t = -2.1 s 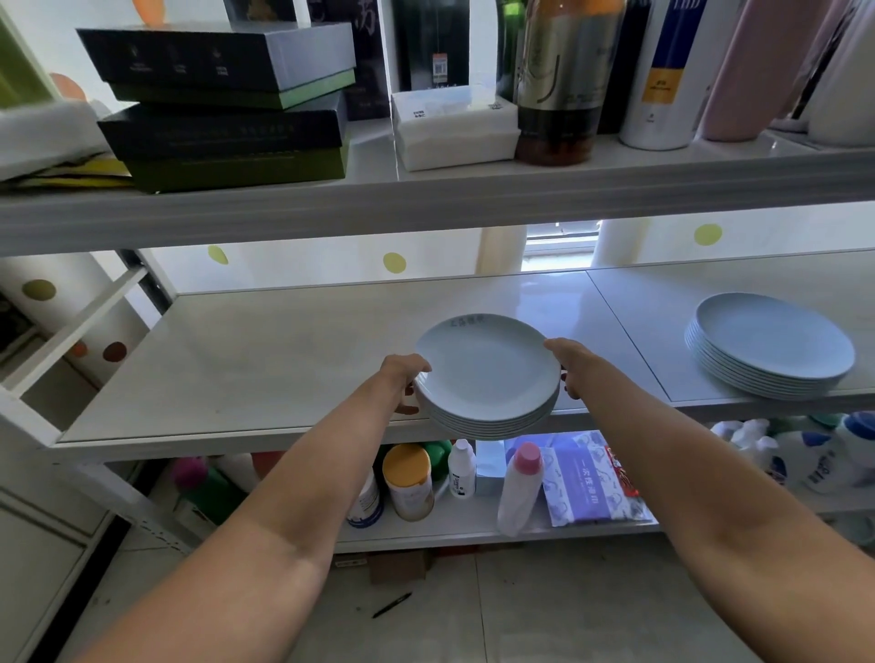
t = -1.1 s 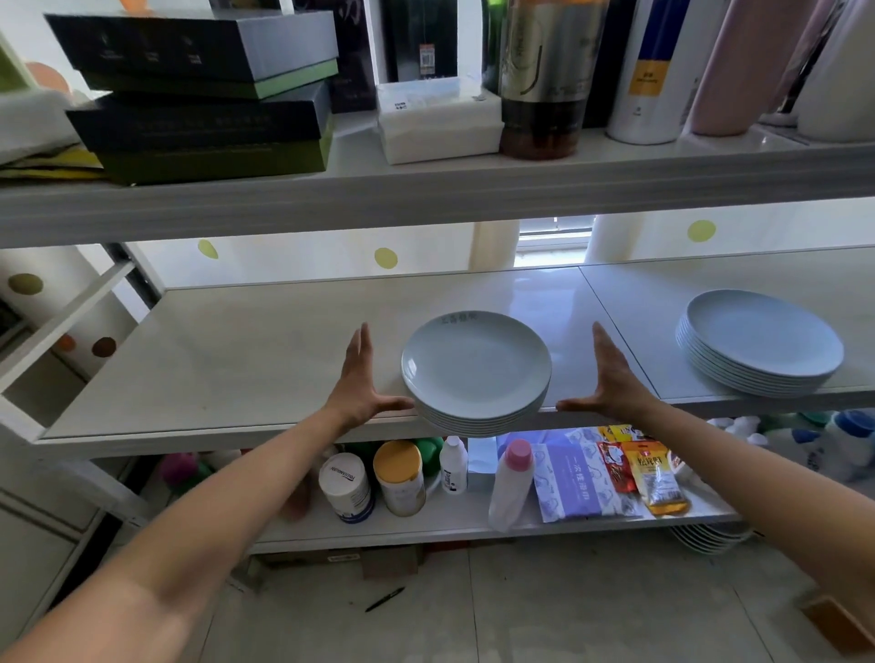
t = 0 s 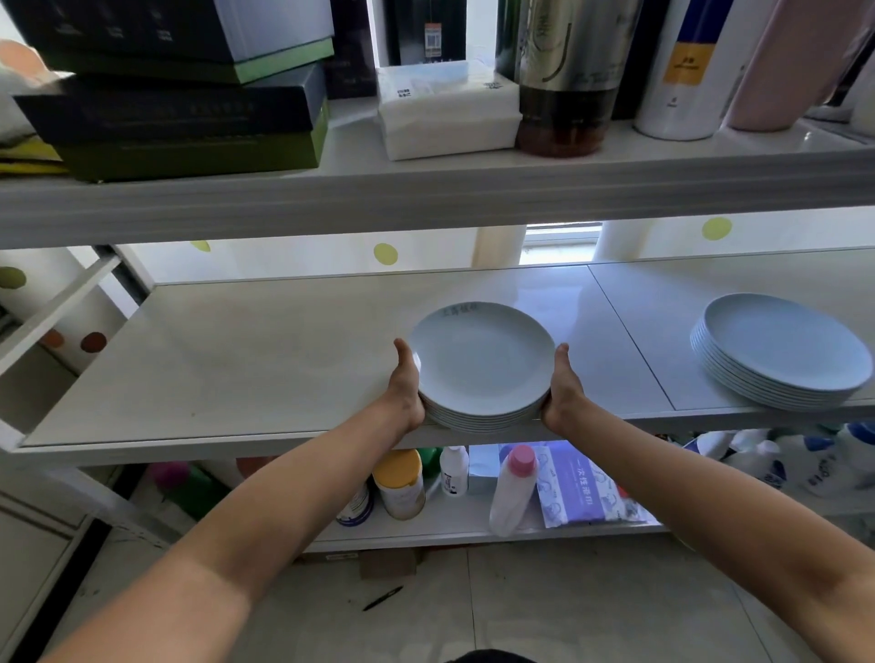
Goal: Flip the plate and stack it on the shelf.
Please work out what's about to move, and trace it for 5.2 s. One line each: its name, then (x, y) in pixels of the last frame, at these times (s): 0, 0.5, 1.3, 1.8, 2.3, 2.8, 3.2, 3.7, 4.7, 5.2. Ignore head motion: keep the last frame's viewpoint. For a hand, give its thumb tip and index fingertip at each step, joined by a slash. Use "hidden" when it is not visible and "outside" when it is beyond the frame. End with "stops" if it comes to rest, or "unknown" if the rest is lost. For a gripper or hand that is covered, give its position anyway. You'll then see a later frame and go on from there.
left hand: (401, 339)/(441, 350) (409, 327)/(433, 341) (419, 324)/(423, 342) (419, 323)/(424, 342) (418, 346)/(411, 361) (433, 424)/(467, 420) (439, 421)/(469, 419) (424, 383)/(447, 397) (430, 320)/(439, 318) (454, 286)/(445, 282)
right hand: (557, 344)/(524, 356) (549, 337)/(524, 344) (554, 330)/(529, 334) (555, 328)/(531, 335) (556, 323)/(546, 345) (485, 405)/(486, 425) (481, 396)/(484, 419) (476, 403)/(485, 433) (459, 408)/(477, 432) (531, 434)/(546, 447)

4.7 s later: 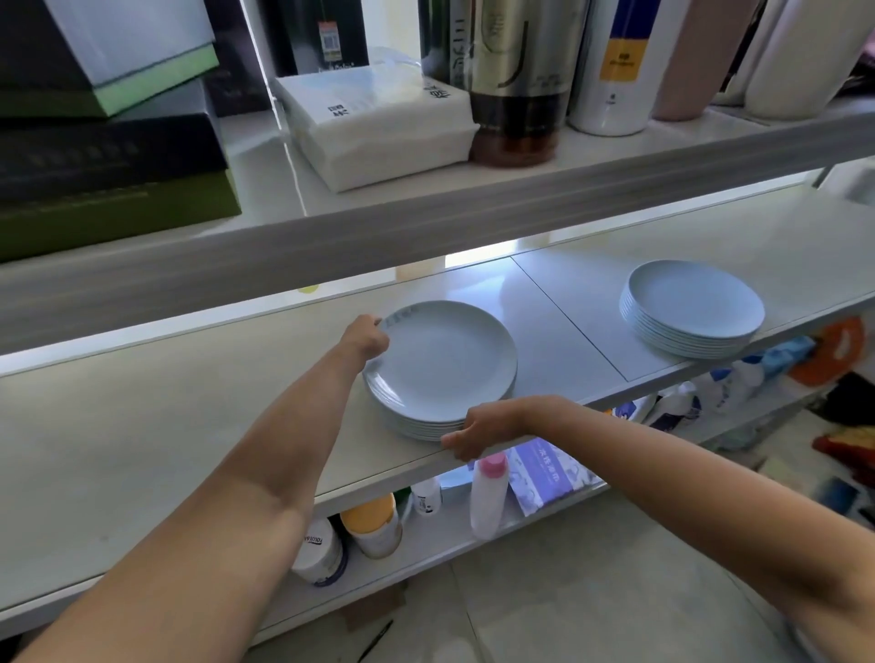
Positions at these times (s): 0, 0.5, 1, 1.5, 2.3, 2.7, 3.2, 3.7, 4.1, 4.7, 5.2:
stack of smaller pale blue plates: (692, 309) (692, 309) (692, 309) (692, 309) (677, 298) (679, 298) (653, 307) (633, 315) stops
left hand: (378, 347)/(386, 342) (398, 306)/(384, 303) (625, 257)/(610, 282) (685, 247)/(647, 270) (621, 259)/(614, 283) (619, 266)/(615, 291) (592, 277)/(587, 301) (572, 283)/(569, 309) (572, 283)/(563, 312) (422, 282)/(398, 314) (366, 348)/(379, 380)
right hand: (440, 438)/(461, 456) (517, 444)/(531, 451) (714, 387)/(702, 386) (714, 376)/(703, 380) (749, 261)/(729, 281) (728, 252)/(697, 277) (696, 258)/(673, 281) (677, 264)/(650, 289) (679, 269)/(648, 296) (546, 250)/(531, 267) (488, 321)/(487, 338)

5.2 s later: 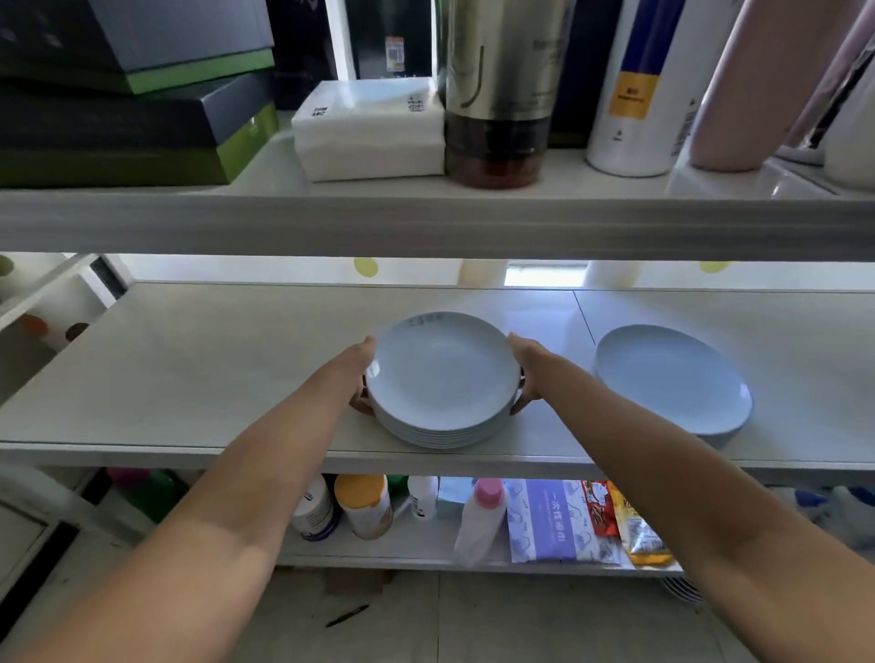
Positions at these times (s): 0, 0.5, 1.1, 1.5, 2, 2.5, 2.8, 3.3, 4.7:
stack of large pale blue plates: (443, 379) (448, 376) (634, 304) (863, 346) outside (840, 399) (827, 396) (815, 391) (815, 391)
left hand: (374, 336)/(382, 369) (390, 362)/(394, 381) (541, 275)/(548, 295) (780, 307)/(765, 335) (826, 354)/(817, 387) (782, 348)/(760, 380) (785, 353)/(732, 367) (810, 309)/(754, 320) (624, 356)/(587, 366)
right hand: (496, 344)/(497, 362) (499, 350)/(495, 371) (720, 270)/(696, 283) outside outside outside outside outside outside/(870, 361)

